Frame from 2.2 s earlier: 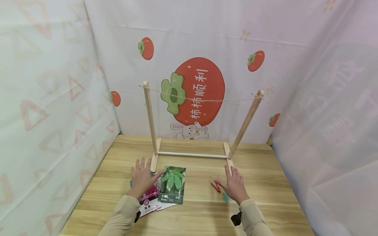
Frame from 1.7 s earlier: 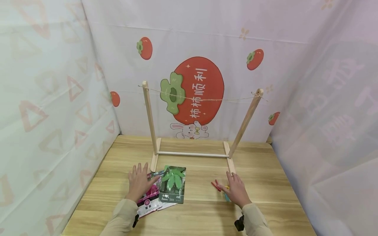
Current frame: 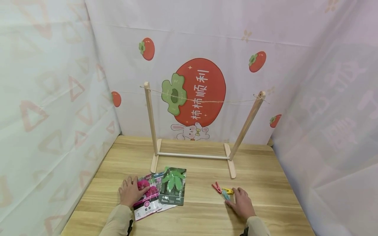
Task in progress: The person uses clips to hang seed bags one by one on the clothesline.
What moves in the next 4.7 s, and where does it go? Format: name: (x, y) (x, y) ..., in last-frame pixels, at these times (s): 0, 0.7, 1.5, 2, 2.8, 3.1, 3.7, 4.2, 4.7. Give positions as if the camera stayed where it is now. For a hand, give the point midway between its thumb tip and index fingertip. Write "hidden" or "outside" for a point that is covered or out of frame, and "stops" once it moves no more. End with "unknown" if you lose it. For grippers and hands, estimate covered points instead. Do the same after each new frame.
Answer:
magenta flower seed bag: (145, 199) (145, 199) (146, 200) (145, 199) (146, 196) (145, 196) (143, 194) (139, 188) (136, 183)
yellow clip: (228, 191) (228, 191) (229, 191) (230, 191) (232, 191) (231, 190) (232, 189) (234, 184) (235, 176)
left hand: (141, 184) (141, 186) (137, 186) (133, 184) (130, 185) (130, 186) (127, 184) (123, 177) (120, 172)
right hand: (230, 197) (233, 195) (232, 196) (233, 195) (231, 193) (229, 192) (230, 191) (231, 185) (233, 178)

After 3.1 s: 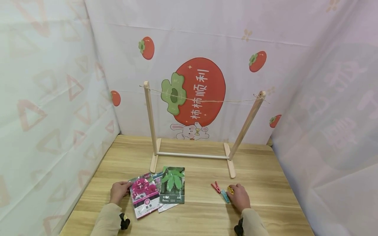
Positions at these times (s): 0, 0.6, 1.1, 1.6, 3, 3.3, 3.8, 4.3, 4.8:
magenta flower seed bag: (145, 195) (142, 194) (138, 188) (134, 182) (142, 162) (143, 158) (146, 150) (149, 143) (152, 136)
yellow clip: (231, 190) (231, 189) (233, 184) (235, 176) (232, 148) (231, 144) (230, 137) (227, 129) (223, 120)
left hand: (129, 186) (126, 183) (122, 177) (119, 171) (126, 150) (128, 145) (132, 137) (135, 129) (139, 121)
right hand: (229, 192) (229, 191) (230, 185) (232, 178) (231, 150) (230, 144) (230, 135) (228, 128) (223, 119)

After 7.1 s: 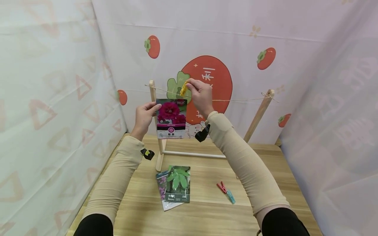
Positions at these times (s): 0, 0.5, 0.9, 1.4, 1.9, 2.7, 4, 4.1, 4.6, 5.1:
yellow clip: (184, 90) (175, 93) (172, 94) stops
left hand: (159, 104) (160, 102) (160, 102) (160, 104) (160, 105) (156, 108) (158, 122) (158, 124) (159, 131) (159, 140)
right hand: (184, 82) (175, 85) (171, 89) (172, 90) (174, 94) (189, 99) (206, 124) (207, 127) (213, 136) (219, 148)

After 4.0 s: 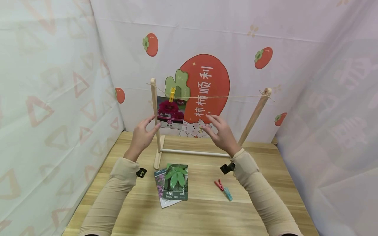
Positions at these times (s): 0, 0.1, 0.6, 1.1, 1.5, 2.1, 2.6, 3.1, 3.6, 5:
left hand: (157, 120) (157, 122) (158, 129) (157, 138) (157, 146) (155, 158) (155, 165) (156, 168) (157, 172) (156, 176)
right hand: (204, 122) (205, 124) (211, 134) (217, 145) (220, 155) (221, 168) (223, 179) (224, 186) (225, 189) (223, 193)

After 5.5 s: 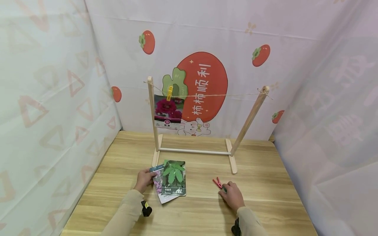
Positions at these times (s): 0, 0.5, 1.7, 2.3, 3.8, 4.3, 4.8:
purple flower seed bag: (160, 184) (157, 185) (152, 174) (151, 169) (155, 156) (157, 153) (160, 150)
light blue clip: (224, 188) (225, 189) (228, 180) (231, 167) (232, 148) (232, 143) (232, 137)
left hand: (154, 173) (153, 171) (145, 161) (143, 155) (145, 143) (146, 141) (149, 137)
right hand: (221, 191) (221, 190) (224, 180) (227, 168) (229, 149) (229, 143) (230, 138)

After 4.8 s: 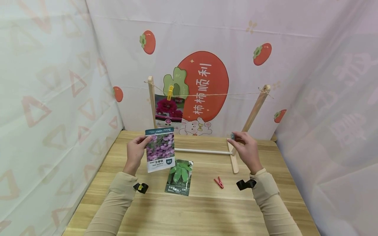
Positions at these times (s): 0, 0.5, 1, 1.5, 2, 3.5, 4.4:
purple flower seed bag: (161, 149) (165, 146) (168, 141) (173, 137) (180, 134) (195, 125) (200, 119)
light blue clip: (232, 136) (230, 131) (228, 119) (225, 108) (220, 99) (206, 93) (202, 99)
left hand: (150, 137) (154, 135) (157, 129) (163, 125) (170, 121) (187, 112) (190, 106)
right hand: (230, 137) (228, 131) (227, 121) (225, 106) (220, 96) (206, 86) (202, 91)

